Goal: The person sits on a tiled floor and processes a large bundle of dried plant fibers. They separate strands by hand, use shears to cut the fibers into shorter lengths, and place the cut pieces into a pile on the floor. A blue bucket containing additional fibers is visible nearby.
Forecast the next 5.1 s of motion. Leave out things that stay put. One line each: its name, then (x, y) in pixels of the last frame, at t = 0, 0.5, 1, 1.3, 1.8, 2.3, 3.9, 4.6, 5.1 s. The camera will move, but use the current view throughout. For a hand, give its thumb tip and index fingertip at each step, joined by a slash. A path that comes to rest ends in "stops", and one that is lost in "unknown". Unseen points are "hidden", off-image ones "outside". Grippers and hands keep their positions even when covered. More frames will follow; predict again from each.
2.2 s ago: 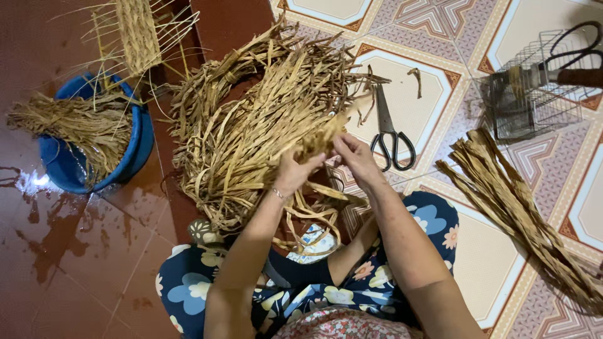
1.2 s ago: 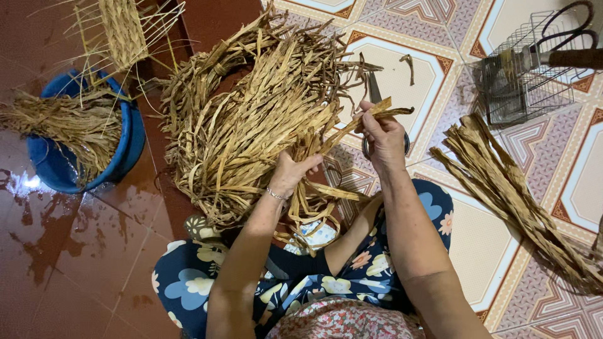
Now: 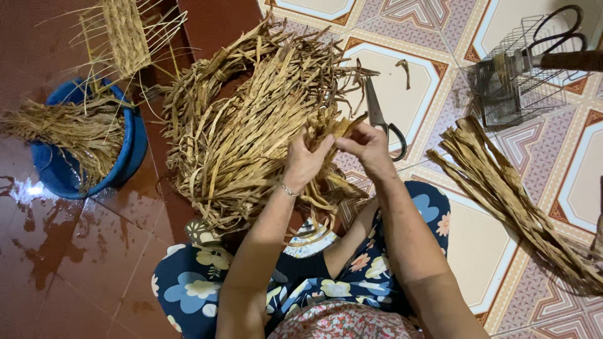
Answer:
black-handled metal shears: (379, 121) (379, 121) (368, 120) (356, 119) (293, 150) (349, 118) (366, 139) stops
thick bundle of dried fiber strands: (322, 146) (308, 150) (285, 139) (272, 137) (280, 144) (283, 139) (197, 81) (267, 142) (247, 155)
left hand: (329, 138)/(324, 136) (320, 141)/(314, 146) (297, 118)/(279, 119) (279, 115)/(275, 124) (286, 117)/(280, 126) (293, 115)/(290, 115) unknown
right hand: (339, 139)/(343, 134) (350, 134)/(355, 127) (373, 137)/(393, 125) (373, 117)/(372, 107) (342, 149)/(331, 146) (354, 132)/(365, 126) (357, 97)/(365, 97) (273, 171)/(265, 117) (332, 125)/(331, 124)

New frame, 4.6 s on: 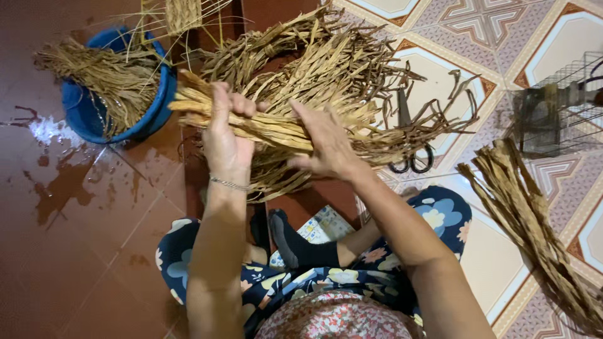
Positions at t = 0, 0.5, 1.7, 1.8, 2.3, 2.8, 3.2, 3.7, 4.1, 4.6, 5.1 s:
black-handled metal shears: (407, 137) (407, 137) (407, 137) (401, 120) (409, 129) (460, 156) (413, 161) (412, 157) (418, 156) (435, 156) (424, 167)
thick bundle of dried fiber strands: (297, 132) (268, 143) (331, 111) (334, 109) (328, 92) (342, 97) (352, 104) (352, 110) (356, 118) (363, 120) (347, 106)
left hand: (209, 93)/(222, 89) (133, 144)/(146, 153) (334, 124)/(330, 118) (332, 120)/(325, 114) (325, 90)/(325, 105) (352, 103)/(344, 104) (360, 109)/(366, 101) (361, 122)/(370, 105) (365, 131)/(375, 118) (370, 126)/(377, 116) (354, 99)/(348, 111)
right hand: (294, 163)/(298, 107) (355, 129)/(354, 128) (410, 133)/(421, 108) (394, 141)/(403, 132) (400, 143)/(413, 139) (428, 171)/(416, 165) (398, 190)/(371, 171) (402, 185)/(368, 168) (395, 179)/(380, 158) (409, 172)/(392, 163) (404, 191)/(383, 172)

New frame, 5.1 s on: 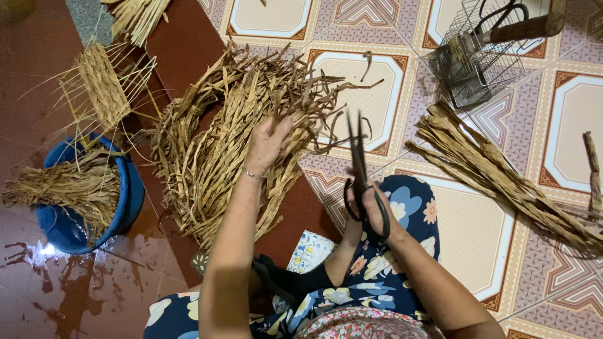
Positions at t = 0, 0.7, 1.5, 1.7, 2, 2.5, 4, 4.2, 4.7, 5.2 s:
black-handled metal shears: (360, 177) (340, 189) (361, 153) (384, 156) (353, 190) (327, 164) (322, 152) (335, 166) (336, 157) (354, 165)
thick bundle of dried fiber strands: (287, 127) (280, 125) (290, 128) (286, 126) (270, 120) (268, 123) (271, 125) (269, 117) (271, 118) (263, 110)
left hand: (290, 119)/(291, 130) (285, 124)/(288, 128) (299, 134)/(304, 132) (293, 131)/(290, 132) (277, 116)/(271, 131) (272, 121)/(271, 131) (273, 119)/(271, 137) (265, 115)/(272, 125) (273, 113)/(273, 132) (267, 103)/(273, 117)
right hand: (370, 191)/(349, 174) (347, 199)/(339, 182) (360, 158)/(352, 161) (386, 161)/(368, 153) (370, 194)/(339, 182) (352, 159)/(309, 165) (335, 148)/(309, 159) (338, 172)/(325, 175) (339, 169)/(330, 167) (353, 174)/(344, 169)

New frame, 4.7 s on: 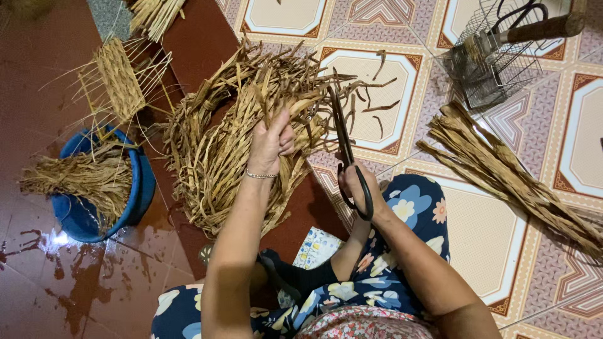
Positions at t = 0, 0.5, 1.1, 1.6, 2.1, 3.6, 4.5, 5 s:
black-handled metal shears: (346, 155) (364, 164) (322, 161) (361, 145) (335, 155) (335, 154) (329, 156) (329, 146)
thick bundle of dried fiber strands: (283, 115) (275, 106) (278, 108) (268, 110) (264, 106) (522, 190) hidden hidden
left hand: (285, 109)/(284, 128) (279, 100)/(285, 114) (282, 100)/(282, 116) (277, 100)/(274, 106) (281, 100)/(281, 104) (303, 162)/(292, 142) (284, 179)/(280, 176) (287, 202)/(280, 199)
right hand: (349, 168)/(340, 166) (363, 173)/(353, 168) (352, 154)/(306, 171) (354, 139)/(350, 145) (336, 181)/(343, 157) (600, 235)/(591, 236) (334, 172)/(345, 159) (342, 164)/(351, 150)

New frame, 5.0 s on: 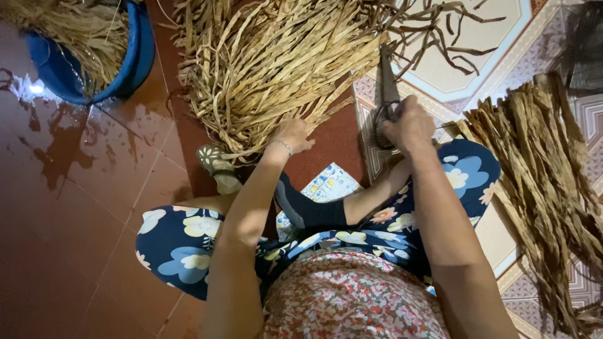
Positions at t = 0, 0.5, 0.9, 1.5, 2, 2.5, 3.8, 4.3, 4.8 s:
black-handled metal shears: (387, 98) (441, 89) (449, 85) stops
thin bunch of dried fiber strands: hidden (326, 106) (357, 108) (373, 127) (370, 145) (383, 105) (400, 144) (463, 152) (398, 151)
left hand: (310, 142)/(303, 136) (327, 121)/(323, 119) (359, 123)/(357, 118) (360, 125)/(361, 122) (358, 111)/(346, 97) (364, 127)/(362, 121) (339, 169)/(328, 164) (267, 170)/(270, 147) (306, 113)/(305, 105)
right hand: (388, 122)/(405, 110) (432, 114)/(443, 105) (368, 120)/(366, 116) (393, 110)/(380, 113) (397, 110)/(391, 118) (392, 99)/(382, 103) (504, 85)/(490, 98) outside (428, 75)/(422, 88)

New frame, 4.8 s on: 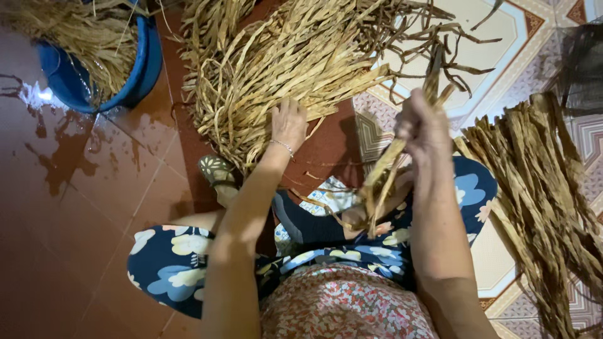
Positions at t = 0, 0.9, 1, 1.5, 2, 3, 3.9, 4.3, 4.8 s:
thin bunch of dried fiber strands: (391, 160) (407, 151) (420, 152) (399, 156) (385, 145) (381, 135) (381, 140) (374, 146) (371, 138)
left hand: (301, 120)/(300, 112) (337, 177)/(332, 173) (319, 199)/(315, 188) (284, 118)/(286, 114) (322, 73)/(319, 72) (352, 140)/(349, 138) (349, 108)/(349, 107) (351, 81)/(351, 87) (371, 114)/(369, 110)
right hand: (420, 86)/(414, 99) (486, 94)/(468, 102) (522, 91)/(501, 98) (442, 88)/(430, 95) (408, 85)/(399, 92) (404, 87)/(399, 80) (396, 100)/(396, 103) (372, 112)/(376, 116) (385, 105)/(384, 102)

